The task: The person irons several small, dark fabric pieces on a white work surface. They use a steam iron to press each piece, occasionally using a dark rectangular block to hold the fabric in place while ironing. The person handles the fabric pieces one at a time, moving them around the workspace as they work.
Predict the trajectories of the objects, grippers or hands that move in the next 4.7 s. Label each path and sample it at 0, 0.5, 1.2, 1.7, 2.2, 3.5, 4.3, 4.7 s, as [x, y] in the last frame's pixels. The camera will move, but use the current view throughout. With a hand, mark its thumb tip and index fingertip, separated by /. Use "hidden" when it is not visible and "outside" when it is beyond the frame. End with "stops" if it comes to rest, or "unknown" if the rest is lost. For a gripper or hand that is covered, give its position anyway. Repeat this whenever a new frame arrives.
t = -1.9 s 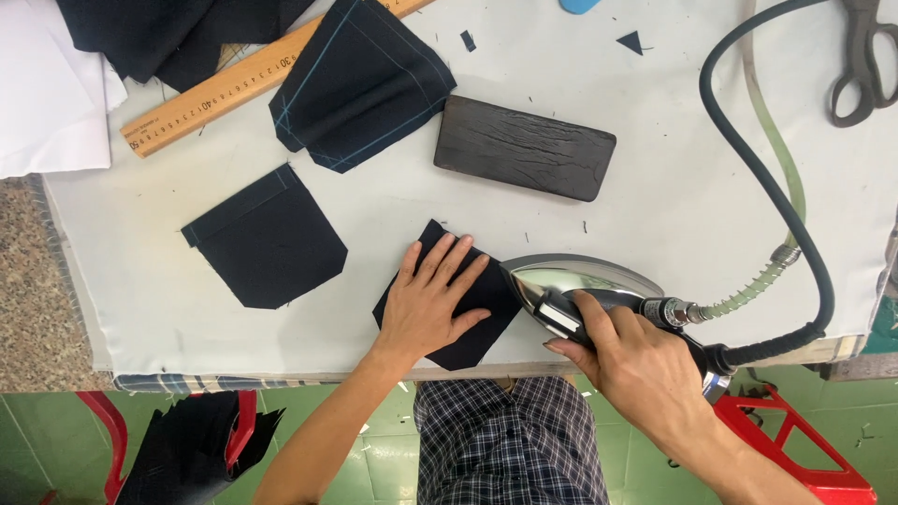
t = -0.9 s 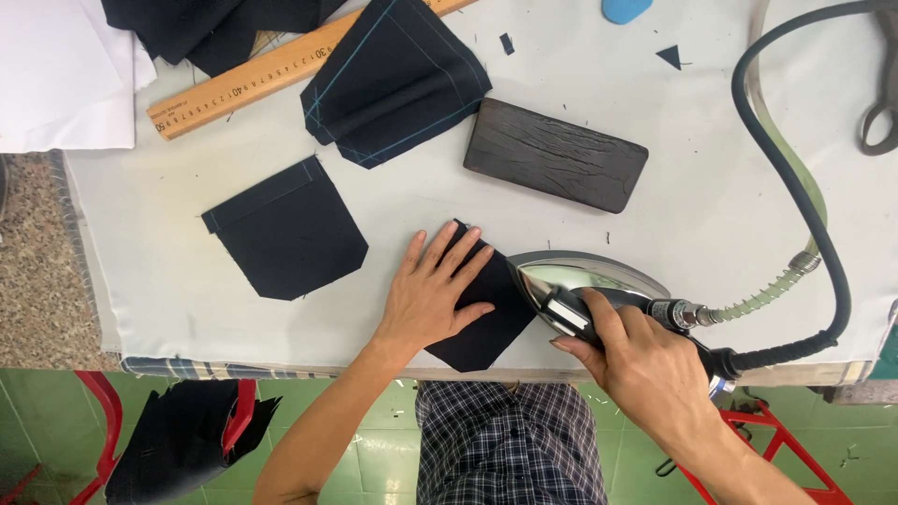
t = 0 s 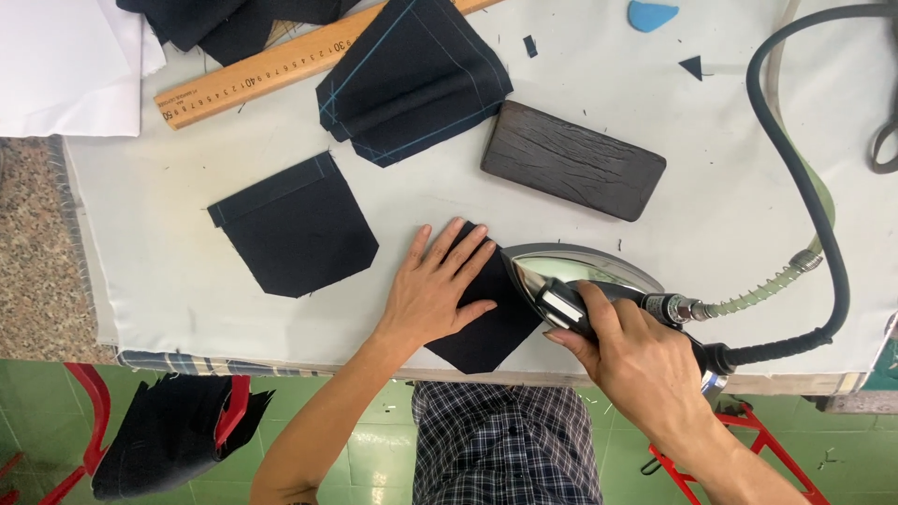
steam iron: [606, 309] [597, 303] [581, 285] [582, 312] [576, 322] [566, 303] [569, 323] [571, 316]
dark rectangular block: [572, 160] [572, 160] [572, 160] [531, 141] [236, 315] [146, 298] stops
left hand: [497, 302]/[494, 242] [489, 290]/[481, 232] [471, 180]/[468, 138] [492, 194]/[502, 130] [278, 335]/[215, 339] outside [288, 247]/[267, 225] [389, 97]/[374, 88]
right hand: [555, 337]/[588, 285] [546, 329]/[579, 279] [532, 298]/[564, 262] [600, 370]/[625, 337] [535, 318]/[559, 265] [529, 301]/[565, 252] [518, 326]/[551, 269] [528, 322]/[559, 272]

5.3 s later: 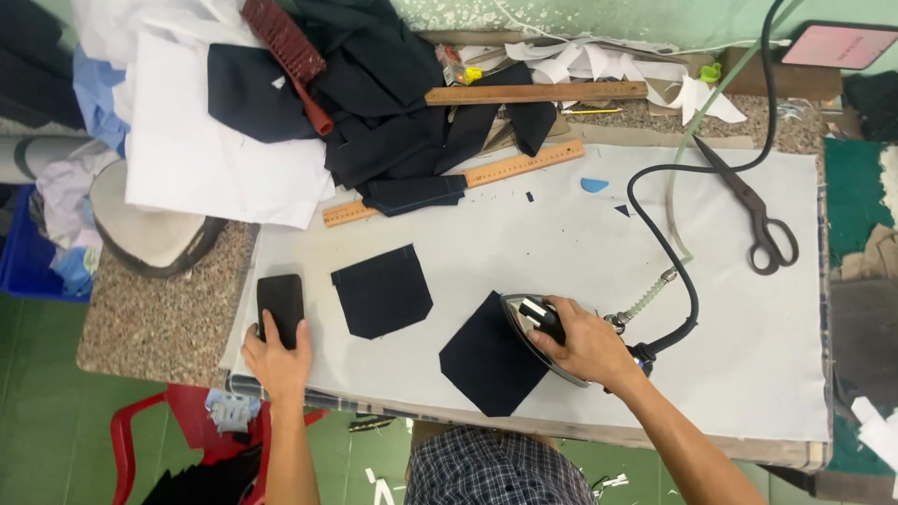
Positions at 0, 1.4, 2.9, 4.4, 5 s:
steam iron: [561, 337] [559, 327] [550, 319] [675, 379] [683, 342]
dark rectangular block: [281, 320] [409, 304] [360, 352] [530, 315] [530, 315]
left hand: [303, 323]/[266, 312] [423, 322]/[413, 293] [386, 352]/[353, 327] [522, 342]/[555, 318] [523, 341]/[554, 319]
right hand: [531, 336]/[545, 303] [528, 328]/[549, 311] [527, 317]/[537, 295] [653, 382]/[673, 358] [684, 378]/[698, 352]

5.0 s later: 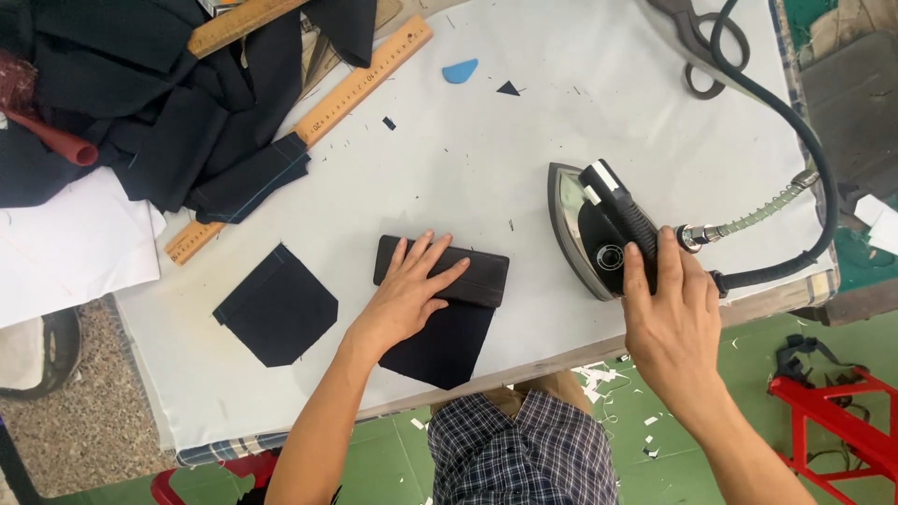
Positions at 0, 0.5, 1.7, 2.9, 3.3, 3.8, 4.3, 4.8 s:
steam iron: [620, 236] [620, 240] [620, 240] [613, 236] [597, 283] [579, 320] [571, 311] [553, 304]
dark rectangular block: [441, 271] [442, 271] [386, 191] stops
left hand: [445, 303]/[470, 263] [436, 300]/[467, 266] [436, 273]/[430, 275] [492, 339]/[474, 290] [492, 337]/[475, 286] [491, 335]/[475, 287] [479, 328]/[465, 285] [464, 324]/[446, 280]
right hand: [629, 285]/[635, 249] [564, 309]/[565, 302] [471, 282]/[476, 280] [622, 278]/[652, 212] [572, 294]/[587, 260] [554, 350]/[554, 304] [540, 338]/[542, 295] [516, 333]/[521, 291]

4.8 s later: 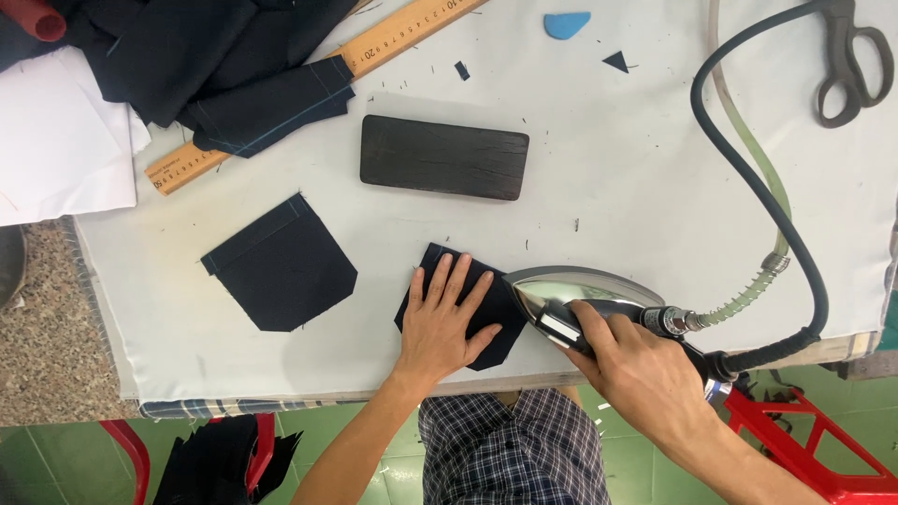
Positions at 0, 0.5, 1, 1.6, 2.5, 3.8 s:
steam iron: [608, 323] [592, 313] [567, 302] [515, 271] [506, 277] [516, 277]
dark rectangular block: [443, 157] [443, 157] [443, 157] [443, 157] [302, 205] [287, 332]
left hand: [501, 324]/[490, 272] [480, 314]/[463, 265] [474, 309]/[451, 259] [452, 305]/[411, 259] [332, 237]/[287, 189] [323, 332]/[280, 317]
right hand: [567, 350]/[583, 306] [540, 352]/[563, 299] [515, 339]/[539, 284] [461, 303]/[498, 255] [451, 295]/[475, 247] [466, 280]/[516, 261]

